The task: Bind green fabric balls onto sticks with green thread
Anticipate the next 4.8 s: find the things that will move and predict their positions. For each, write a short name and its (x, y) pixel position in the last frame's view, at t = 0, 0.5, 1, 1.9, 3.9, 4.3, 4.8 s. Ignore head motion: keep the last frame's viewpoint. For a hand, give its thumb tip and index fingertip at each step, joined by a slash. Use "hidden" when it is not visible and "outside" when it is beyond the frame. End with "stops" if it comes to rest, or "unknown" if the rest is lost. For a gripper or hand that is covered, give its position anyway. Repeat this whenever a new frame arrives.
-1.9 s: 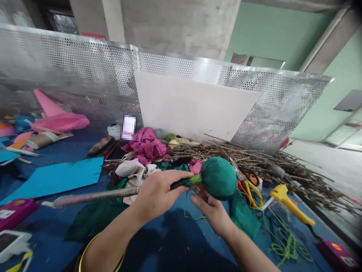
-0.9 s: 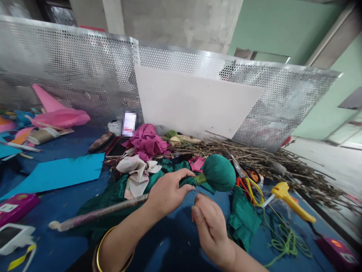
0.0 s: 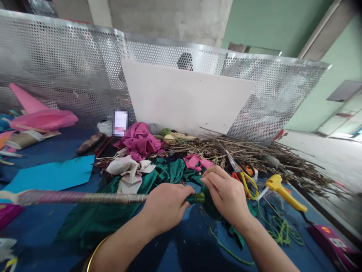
stick with green fabric ball: (209, 200) (227, 221) (220, 185) (218, 174) (212, 163) (210, 162) (217, 173)
light green thread: (283, 230) (286, 229) (284, 232) (280, 238) (281, 233) (283, 239) (282, 240)
left hand: (186, 204)/(193, 197) (192, 213)/(199, 205) (184, 193)/(194, 181) (188, 188)/(193, 177) (182, 181)/(187, 168) (179, 180)/(186, 168) (184, 187)/(189, 178)
right hand: (205, 178)/(203, 187) (202, 184)/(207, 198) unknown

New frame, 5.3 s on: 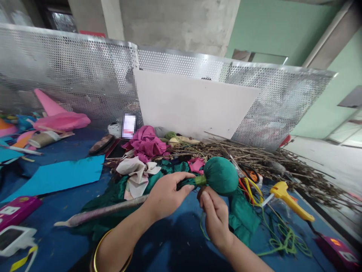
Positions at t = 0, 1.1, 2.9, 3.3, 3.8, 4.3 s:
stick with green fabric ball: (221, 176) (216, 179) (225, 185) (222, 179) (220, 178) (219, 177)
left hand: (191, 186)/(196, 177) (187, 195)/(193, 190) (183, 185)/(194, 177) (183, 183)/(194, 173) (184, 184)/(194, 175) (189, 186)/(191, 180)
right hand: (204, 194)/(202, 211) (209, 192)/(204, 198) unknown

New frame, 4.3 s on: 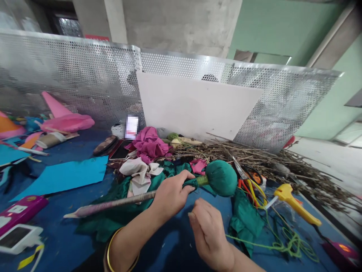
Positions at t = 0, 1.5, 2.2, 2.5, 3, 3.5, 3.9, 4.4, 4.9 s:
light green thread: (293, 244) (292, 245) (287, 240) (290, 241) (291, 242) (295, 243) (298, 243) (297, 243) (294, 243)
left hand: (191, 187)/(193, 182) (185, 185)/(194, 176) (191, 188)/(196, 182) (190, 186)/(194, 180) (190, 190)/(195, 178) (192, 207)/(187, 172) (216, 191)/(207, 182) (198, 199)/(201, 195) (197, 191)/(196, 188)
right hand: (194, 217)/(192, 232) (196, 187)/(196, 197) (204, 199)/(203, 221) (200, 201)/(197, 222) (208, 183)/(213, 197) (209, 178)/(214, 195) (208, 183)/(209, 185) (206, 183)/(210, 198) (205, 185)/(212, 202)

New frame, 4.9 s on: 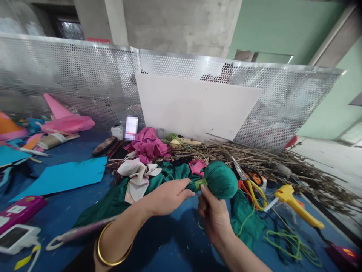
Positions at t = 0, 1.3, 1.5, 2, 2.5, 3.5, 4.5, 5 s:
stick with green fabric ball: (221, 180) (211, 183) (211, 179) (204, 166) (209, 169) (214, 182) (223, 222) (226, 215)
light green thread: (292, 246) (288, 246) (287, 245) (288, 246) (286, 244) (283, 243) (291, 241) (297, 244)
left hand: (194, 192)/(193, 189) (183, 191)/(188, 183) (183, 189)/(187, 181) (175, 179)/(178, 170) (178, 182)/(183, 172) (185, 191)/(188, 186) (192, 209)/(198, 207) (184, 202)/(193, 201)
right hand: (202, 186)/(210, 203) (194, 200)/(193, 210) (194, 201)/(189, 200) (211, 182)/(208, 185) (187, 197)/(190, 180) (197, 207)/(195, 225) (204, 188)/(199, 195) (220, 177)/(221, 188)

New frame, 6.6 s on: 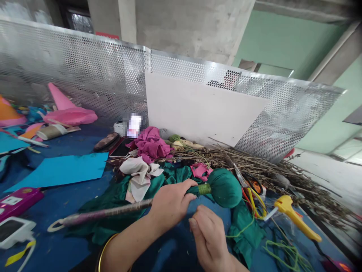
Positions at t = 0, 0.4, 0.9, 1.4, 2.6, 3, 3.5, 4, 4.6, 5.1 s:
stick with green fabric ball: (225, 188) (216, 200) (238, 251) (231, 199) (216, 191) (217, 217) (243, 259) (225, 195) (222, 186) (221, 188)
light green thread: (288, 255) (294, 258) (298, 255) hidden (294, 264) (293, 258) (297, 258) (290, 256) (294, 257) (295, 256)
left hand: (192, 196)/(196, 187) (190, 205)/(192, 199) (199, 228)/(201, 222) (192, 197)/(198, 190) (188, 198)/(192, 193) (190, 211)/(196, 206) (197, 235)/(200, 227) (188, 196)/(194, 188) (190, 195)/(194, 187) (191, 197)/(194, 189)
right hand: (195, 221)/(193, 238) (215, 201)/(212, 210) (212, 193)/(216, 206) unknown

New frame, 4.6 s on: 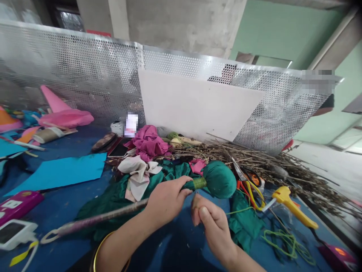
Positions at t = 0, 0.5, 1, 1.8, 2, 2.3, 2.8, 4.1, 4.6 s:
stick with green fabric ball: (219, 180) (218, 182) (215, 198) (240, 248) (241, 250) (243, 255) (241, 252) (218, 182) (220, 183)
left hand: (187, 190)/(192, 182) (189, 192)/(192, 184) (191, 200)/(197, 194) (196, 229)/(200, 224) (196, 230)/(200, 224) (196, 234)/(203, 229) (194, 231)/(200, 228) (187, 189)/(190, 183) (190, 192)/(192, 182)
right hand: (203, 207)/(198, 227) (191, 216)/(191, 232) (216, 194)/(215, 203) (207, 186)/(206, 199) (205, 186)/(205, 198) (208, 188)/(208, 202) (206, 188)/(207, 199) (208, 203)/(203, 226) (193, 220)/(191, 236)

